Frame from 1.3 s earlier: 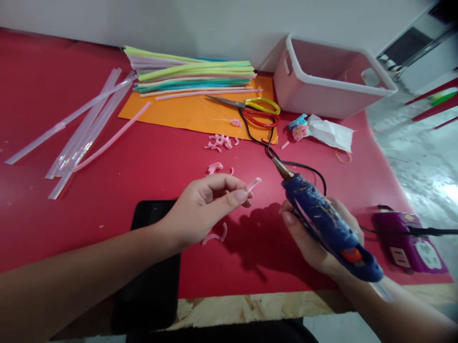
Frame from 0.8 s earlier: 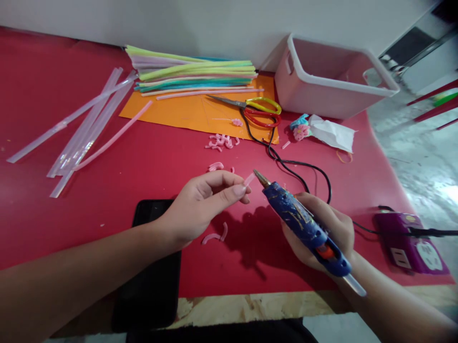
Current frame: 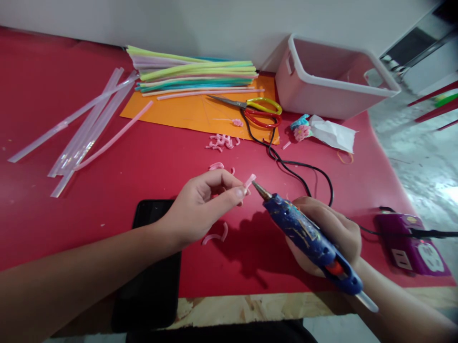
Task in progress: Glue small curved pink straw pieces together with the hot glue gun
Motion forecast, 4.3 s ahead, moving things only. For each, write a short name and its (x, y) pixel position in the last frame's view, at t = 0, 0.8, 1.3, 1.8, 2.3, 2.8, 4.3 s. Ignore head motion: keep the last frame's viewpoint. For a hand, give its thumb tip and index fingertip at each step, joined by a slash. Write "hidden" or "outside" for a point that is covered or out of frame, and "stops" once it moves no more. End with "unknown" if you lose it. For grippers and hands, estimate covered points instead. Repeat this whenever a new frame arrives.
blue hot glue gun: (309, 238) (313, 240) (309, 236) (347, 197) (329, 189) (342, 189) (301, 225)
small curved pink straw piece: (249, 182) (251, 185) (252, 190) (266, 213) (272, 234) (274, 235) (248, 185)
left hand: (247, 191)/(240, 198) (248, 196)/(241, 201) (254, 200)/(241, 206) (256, 218)/(255, 226) (261, 234)/(264, 234) (265, 232)/(267, 255) (246, 189)/(242, 200)
right hand: (287, 229)/(285, 221) (288, 229)/(286, 220) (289, 227)/(288, 219) (291, 210)/(288, 211) (281, 224)/(287, 206) (286, 225)/(297, 210) (283, 214)/(277, 210)

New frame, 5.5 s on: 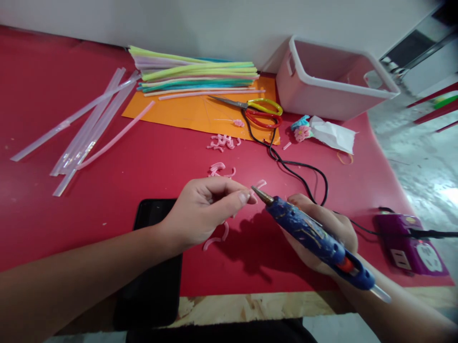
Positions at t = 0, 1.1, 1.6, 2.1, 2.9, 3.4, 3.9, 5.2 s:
blue hot glue gun: (316, 239) hidden (332, 242) (359, 213) (338, 189) (336, 187) (324, 188) (332, 180)
small curved pink straw piece: (258, 186) (258, 187) (259, 189) (268, 210) (270, 225) (273, 225) (273, 232) (262, 196)
left hand: (248, 196)/(252, 202) (247, 193)/(253, 205) (249, 190)/(244, 208) (258, 208)/(254, 225) (272, 241)/(269, 223) (261, 225)/(262, 229) (259, 226)/(263, 235) (255, 199)/(250, 208)

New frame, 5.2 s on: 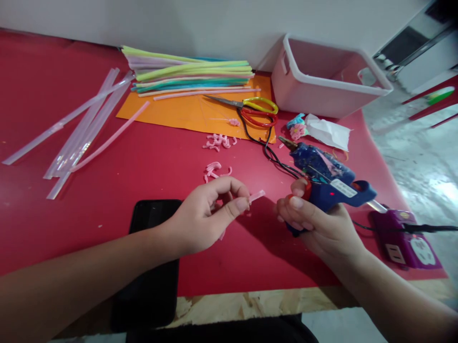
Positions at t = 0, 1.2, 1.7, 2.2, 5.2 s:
blue hot glue gun: (326, 177) (337, 179) (338, 192) (328, 193) (323, 210)
small curved pink straw piece: (257, 195) (225, 182) stops
small curved pink straw piece: hidden (222, 234) (265, 207) (266, 209) (258, 212)
left hand: (250, 198)/(245, 207) (209, 222)/(217, 233) (260, 207)/(254, 207) (270, 210)/(250, 208) (261, 217)/(247, 216)
right hand: (289, 196)/(295, 198) (294, 197)/(295, 191) (275, 206)/(287, 194) (271, 210)/(276, 205) (263, 212)/(271, 211)

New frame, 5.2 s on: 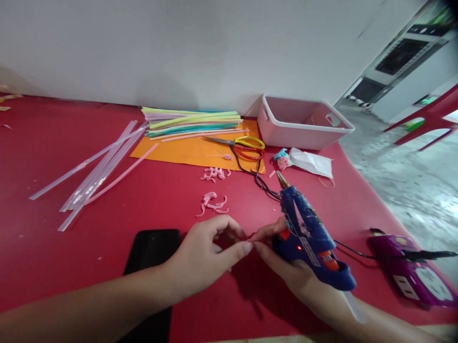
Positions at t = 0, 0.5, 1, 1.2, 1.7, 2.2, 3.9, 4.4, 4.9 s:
blue hot glue gun: (309, 236) (316, 238) (323, 251) (308, 254) (301, 255) (303, 248) hidden (310, 250) (309, 249)
small curved pink straw piece: (252, 240) (250, 242) (239, 213) (238, 212) (242, 215) (242, 216) (242, 220) stops
left hand: (254, 245)/(242, 244) (249, 249)/(243, 260) (238, 221)/(230, 233) (238, 220)/(230, 230) (247, 222)/(236, 233) (247, 225)/(235, 236) (245, 225)/(233, 240) stops
right hand: (256, 239)/(265, 239) (258, 240)/(271, 234) (277, 251)/(278, 250) (278, 254)/(276, 251) (277, 258)/(275, 254) (277, 250)/(281, 255) unknown

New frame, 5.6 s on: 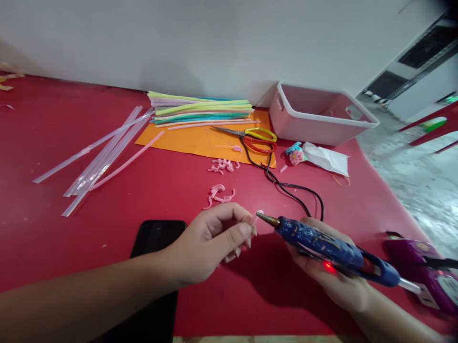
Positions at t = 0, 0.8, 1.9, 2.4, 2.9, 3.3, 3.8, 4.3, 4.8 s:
blue hot glue gun: (329, 250) (328, 251) (327, 254) (326, 254) (356, 259) (348, 229) (346, 234) (351, 254) (324, 253)
small curved pink straw piece: (256, 215) (258, 216) (259, 218) (259, 217) (259, 219) (275, 248) (276, 253) (256, 209) (262, 216)
left hand: (262, 223)/(246, 235) (265, 226)/(249, 239) (267, 228)/(252, 240) (265, 228)/(254, 239) (258, 228)/(249, 241) (264, 252)/(257, 268) (267, 256)/(259, 269) (255, 218)/(245, 230) (259, 226)/(252, 238)
right hand: (294, 248)/(292, 249) (292, 253)/(295, 253) (294, 253)/(295, 255) (292, 255)/(296, 256) (297, 251)/(295, 255) (285, 257)/(284, 231) (281, 266)/(285, 238) (288, 246)/(292, 245) (288, 249)/(292, 252)

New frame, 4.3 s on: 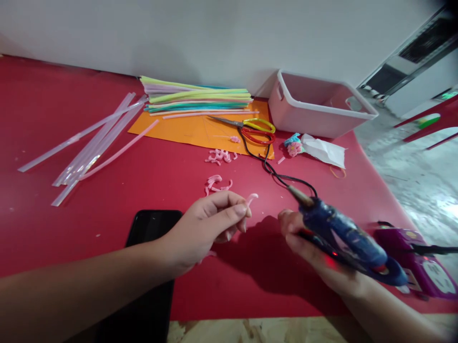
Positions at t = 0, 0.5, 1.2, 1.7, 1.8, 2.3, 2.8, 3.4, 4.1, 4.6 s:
blue hot glue gun: (343, 241) (317, 241) (317, 243) (318, 247) (319, 249) (321, 243) (324, 247) (322, 244) (318, 250) (322, 255)
small curved pink straw piece: (251, 198) (257, 205) (258, 205) (258, 207) (257, 206) (258, 206) (258, 208) (259, 209) (245, 192) (250, 199)
left hand: (251, 207)/(240, 219) (254, 215)/(247, 227) (259, 215)/(251, 228) (260, 218)/(251, 227) (261, 218)/(251, 227) (262, 217)/(248, 229) (262, 218)/(249, 227) (264, 220)/(249, 230) (245, 206)/(238, 218) (249, 209)/(242, 226)
right hand: (282, 235)/(287, 233) (282, 238)/(287, 240) (281, 240)/(286, 243) (281, 246)/(287, 247) (281, 246)/(288, 247) (283, 239)/(286, 242) (285, 244)/(286, 244) (283, 242)/(284, 242) (286, 236)/(286, 236) (287, 235)/(292, 244)

